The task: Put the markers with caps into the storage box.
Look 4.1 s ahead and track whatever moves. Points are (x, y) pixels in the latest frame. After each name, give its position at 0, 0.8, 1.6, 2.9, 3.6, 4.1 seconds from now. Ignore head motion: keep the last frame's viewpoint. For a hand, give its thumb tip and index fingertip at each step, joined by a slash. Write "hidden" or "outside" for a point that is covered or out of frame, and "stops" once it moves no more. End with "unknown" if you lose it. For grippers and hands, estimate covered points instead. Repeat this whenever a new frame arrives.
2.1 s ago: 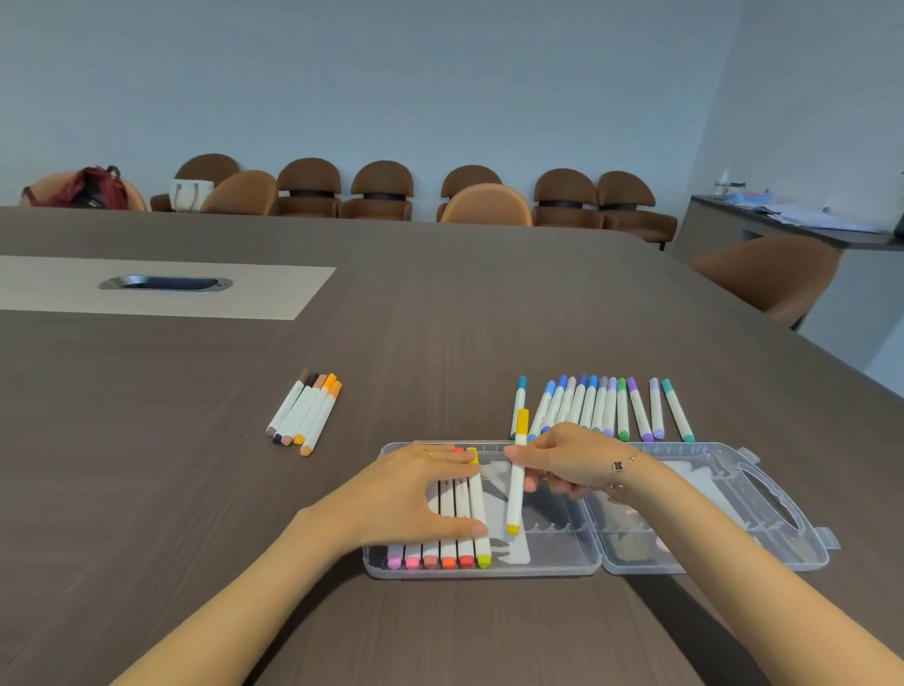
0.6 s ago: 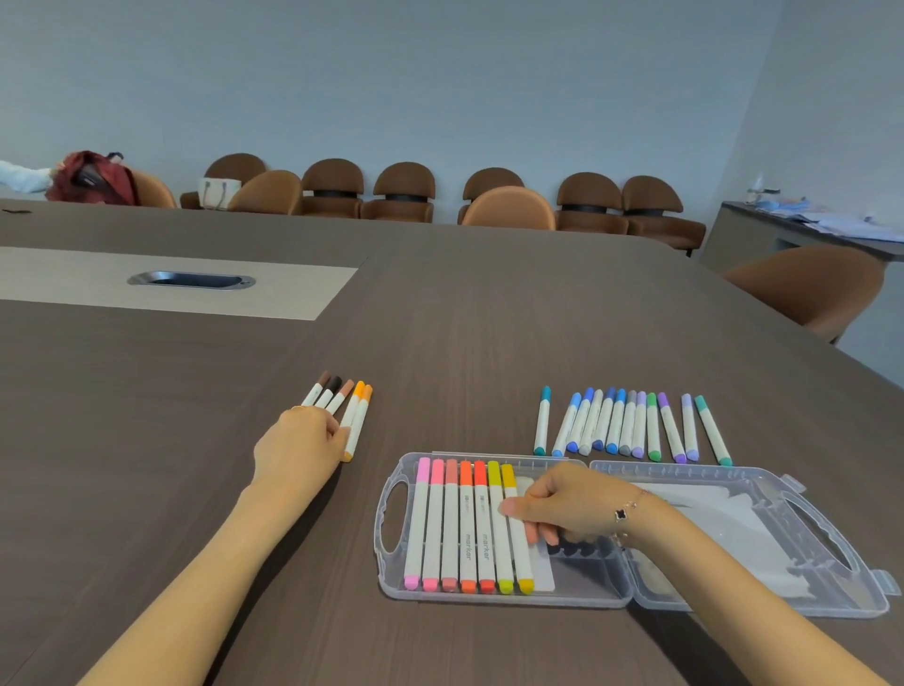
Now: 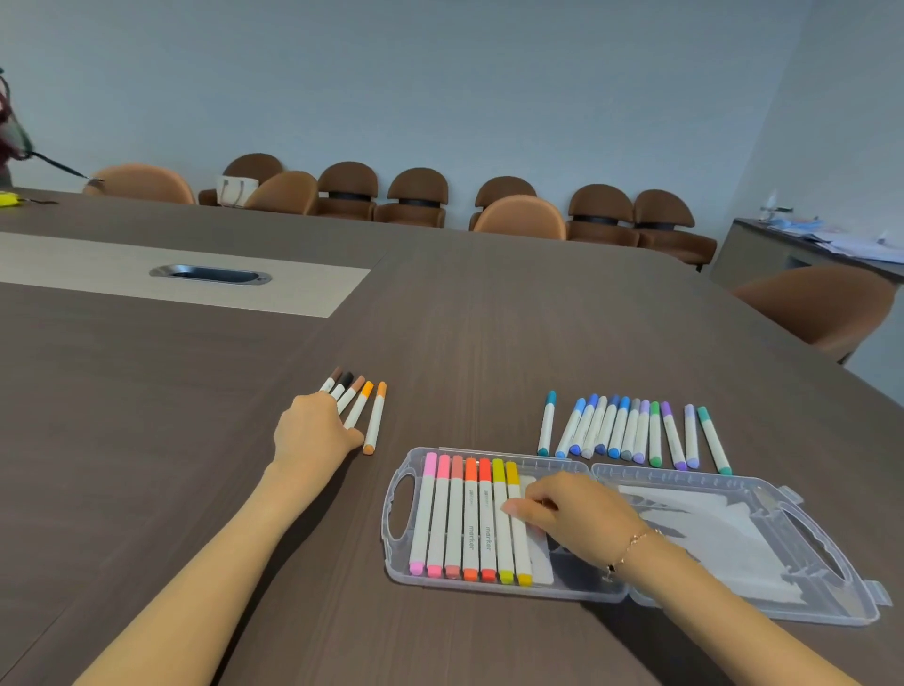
amber-capped marker: (355, 413) (526, 444) (535, 522) stops
orange-capped marker: (376, 417) (376, 417) (384, 421) (572, 508) (554, 524) (553, 525)
tan-capped marker: (343, 402) (343, 402) (343, 402) (343, 402) (351, 399) (387, 396)
left hand: (350, 435)/(333, 439) (432, 422)/(427, 435) (378, 434)/(365, 442) (352, 408)/(349, 409) (343, 411)/(331, 407) (368, 405)/(367, 414)
right hand: (501, 497)/(527, 524) (518, 427)/(533, 465) (518, 500)/(535, 524) (549, 470)/(575, 510) (522, 494)/(553, 511) (535, 463)/(548, 485)

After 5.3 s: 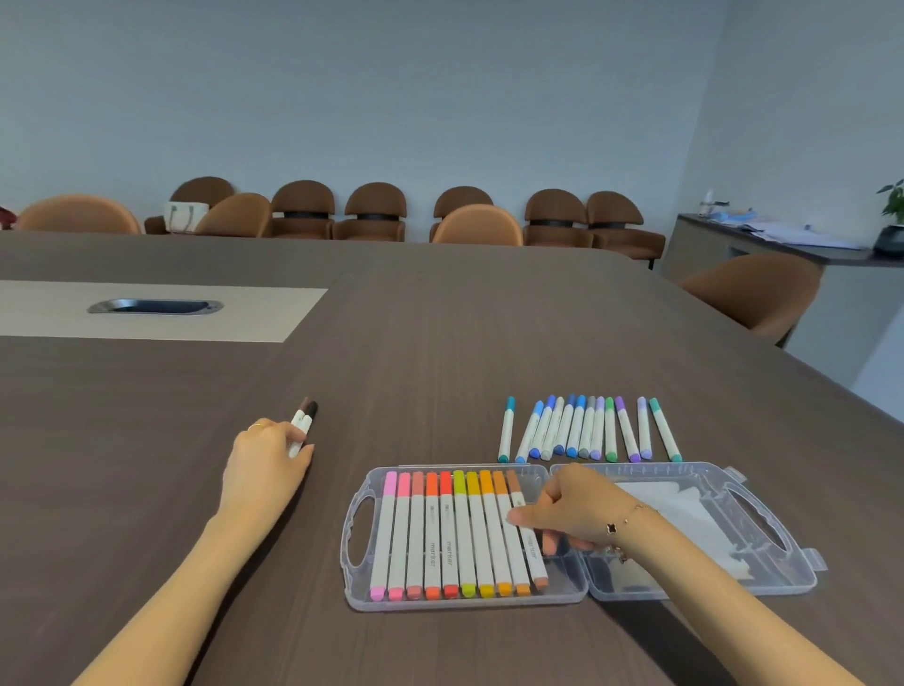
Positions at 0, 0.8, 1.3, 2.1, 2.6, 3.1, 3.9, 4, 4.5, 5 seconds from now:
brown-capped marker: (297, 419) (306, 451) (464, 468) (542, 522) (543, 529) stops
black-capped marker: (301, 430) (301, 430) (301, 430) (339, 439) (350, 442) (466, 443) (553, 516) (557, 522) (556, 529) (534, 531)
left hand: (307, 446)/(300, 437) (303, 466)/(306, 475) (457, 473)/(464, 477) (335, 446)/(328, 445) (343, 448)/(341, 451) (459, 443)/(460, 443) (434, 430)/(439, 444) (411, 418)/(417, 435) (380, 428)/(390, 439) (475, 420)/(480, 409)
right hand: (507, 512)/(539, 533) (507, 489)/(542, 511) (459, 442)/(461, 458) (522, 496)/(561, 510) (522, 505)/(549, 526) (520, 423)/(523, 454) (524, 485)/(566, 517) (527, 484)/(561, 515) (531, 495)/(539, 504) (517, 496)/(528, 506)

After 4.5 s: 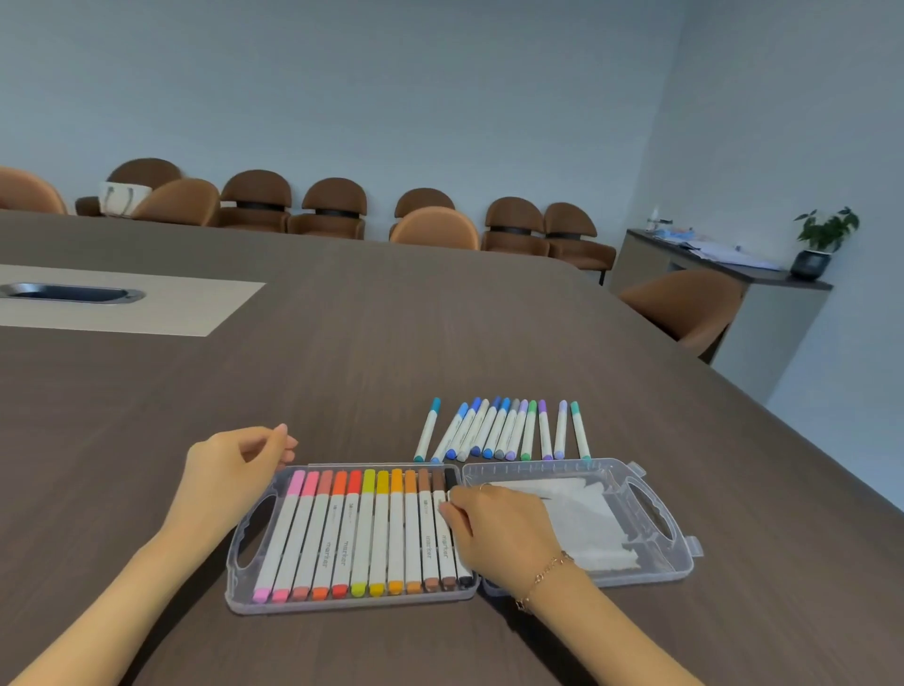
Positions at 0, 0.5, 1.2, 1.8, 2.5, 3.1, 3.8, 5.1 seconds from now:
black-capped marker: (458, 529) (439, 532) stops
light blue-capped marker: (449, 433) (449, 433) (449, 433) (472, 432) (466, 432) (480, 427) (471, 510) (466, 531)
left hand: (285, 428)/(297, 439) (388, 421)/(395, 410) (461, 435)/(448, 439) (468, 425)/(462, 423) (469, 432)/(456, 435) (479, 423)/(459, 434) (421, 416)/(425, 419) (453, 430)/(448, 435)
right hand: (435, 496)/(446, 505) (422, 497)/(435, 507) (540, 436)/(558, 471) (569, 433)/(578, 465) (565, 416)/(572, 428) (526, 399)/(524, 426) (454, 473)/(475, 507) (454, 508)/(467, 532)

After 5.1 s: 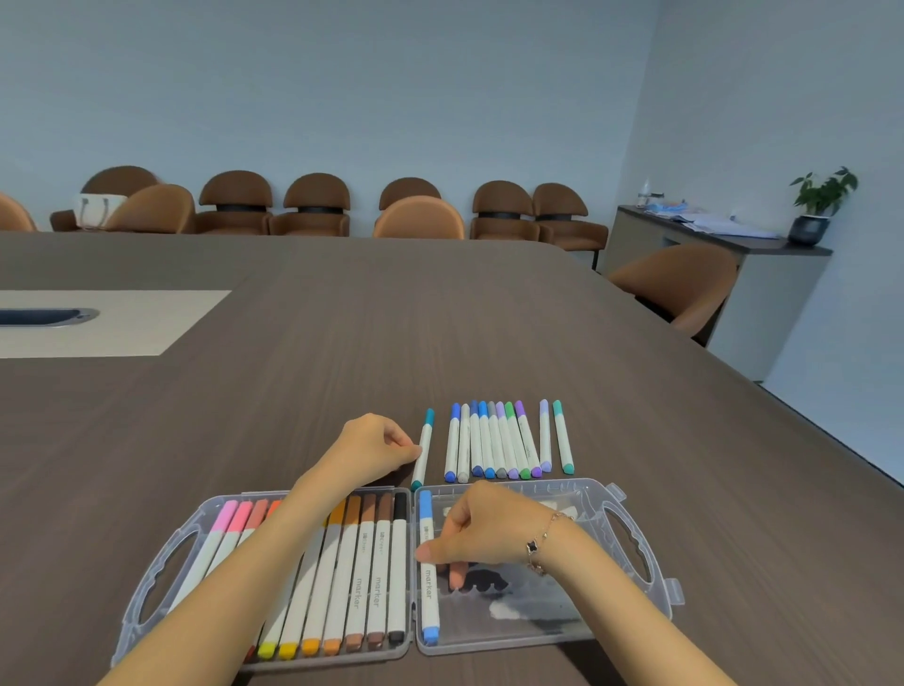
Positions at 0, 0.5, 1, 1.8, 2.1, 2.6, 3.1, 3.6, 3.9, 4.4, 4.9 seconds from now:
medium blue-capped marker: (486, 440) (486, 440) (486, 440) (486, 440) (484, 440) (484, 424) (477, 485) (445, 563) stops
teal-capped marker: (422, 450) (428, 445) (424, 441) (422, 446) (416, 444) (418, 443) (426, 433) (408, 421) (407, 424) (398, 431) (376, 411)
left hand: (421, 444)/(416, 450) (436, 440)/(419, 454) (430, 435)/(415, 455) (427, 447)/(414, 454) (423, 439)/(410, 451) (423, 442)/(418, 449) (428, 436)/(432, 435) (412, 429)/(413, 426) (410, 432)/(412, 427) (406, 434)/(404, 436) (386, 418)/(384, 419)
right hand: (413, 543)/(431, 566) (411, 548)/(430, 568) (432, 519)/(455, 548) (494, 427)/(500, 435) (480, 427)/(492, 426) (475, 411)/(494, 429) (467, 481)/(481, 506) (430, 551)/(459, 576) (431, 551)/(457, 576) (431, 555)/(459, 575) (424, 423)/(442, 430)

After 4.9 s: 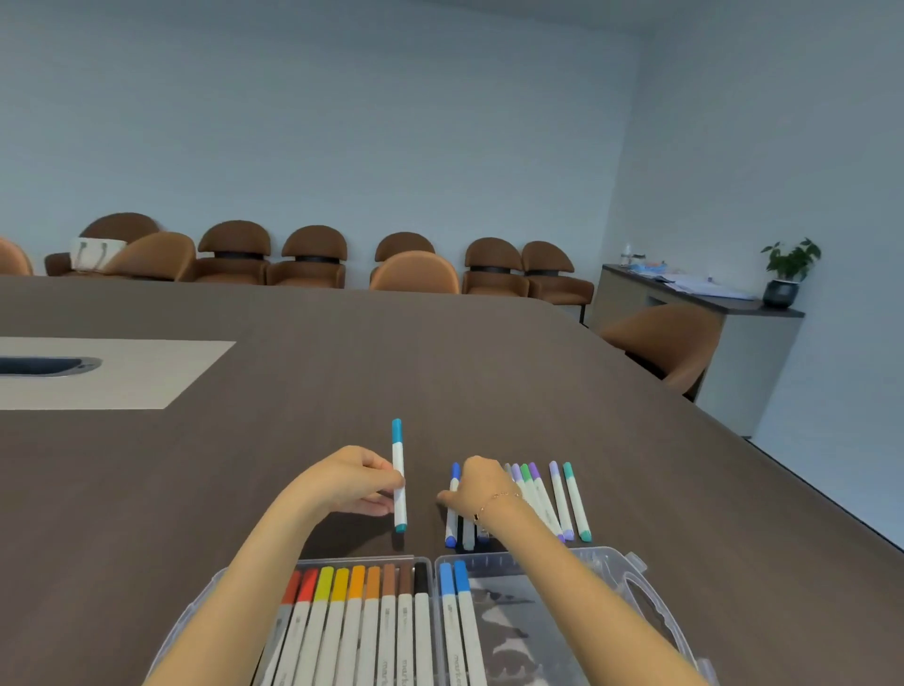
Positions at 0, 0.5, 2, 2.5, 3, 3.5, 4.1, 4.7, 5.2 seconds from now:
teal-capped marker: (398, 475) (423, 491) (486, 559) (463, 547) (466, 556) (490, 629) (491, 643) (489, 635) (489, 635)
royal blue-capped marker: (453, 505) (455, 503) (540, 573) (502, 626) (502, 633) (541, 598) (536, 611) (501, 631) (508, 644)
left hand: (404, 481)/(402, 482) (428, 497)/(430, 479) (498, 561)/(483, 481) (472, 546)/(464, 475) (477, 558)/(471, 485) (500, 623)/(493, 543) (493, 607)/(488, 556) (413, 469)/(415, 466) (404, 463)/(409, 466)
right hand: (439, 486)/(458, 493) (443, 488)/(463, 497) (532, 559)/(552, 592) (490, 607)/(507, 643) (492, 615)/(507, 648) (536, 587)/(554, 615) (526, 597)/(550, 629) (490, 614)/(529, 639) (493, 621)/(523, 650)

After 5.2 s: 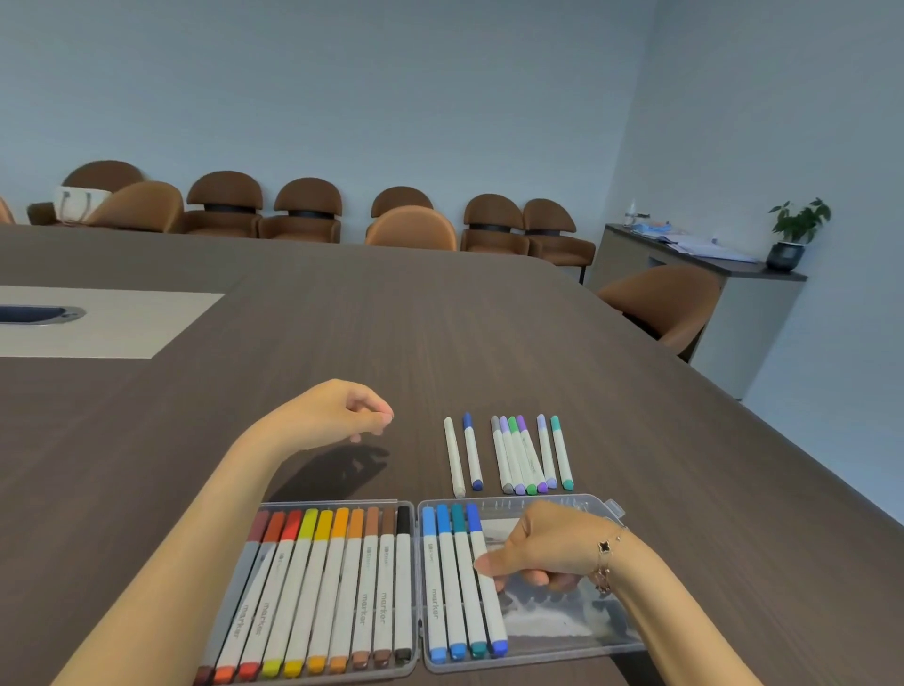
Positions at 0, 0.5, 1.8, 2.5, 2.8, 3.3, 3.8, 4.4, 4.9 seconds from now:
navy-capped marker: (472, 453) (472, 453) (502, 580) (496, 570) stops
green-capped marker: (521, 454) (521, 454) (521, 454) (521, 454) (521, 454) (522, 459) (520, 458) (444, 446) (409, 504)
turquoise green-capped marker: (562, 453) (562, 453) (562, 453) (562, 453) (562, 453) (562, 453) (561, 452) (559, 459) (528, 561)
left hand: (389, 412)/(394, 415) (387, 416)/(394, 420) (427, 446)/(434, 446) (536, 428)/(524, 426) (532, 430)/(521, 429) (517, 439)/(508, 433) (522, 443)/(509, 440) (445, 419)/(434, 443) (415, 460)/(417, 472)
right hand: (472, 560)/(499, 585) (479, 482)/(510, 517) (483, 551)/(507, 582) (485, 547)/(520, 565) (576, 468)/(587, 507) (572, 449)/(579, 460) (539, 450)/(559, 456) (544, 446)/(565, 458) (520, 537)/(550, 559)

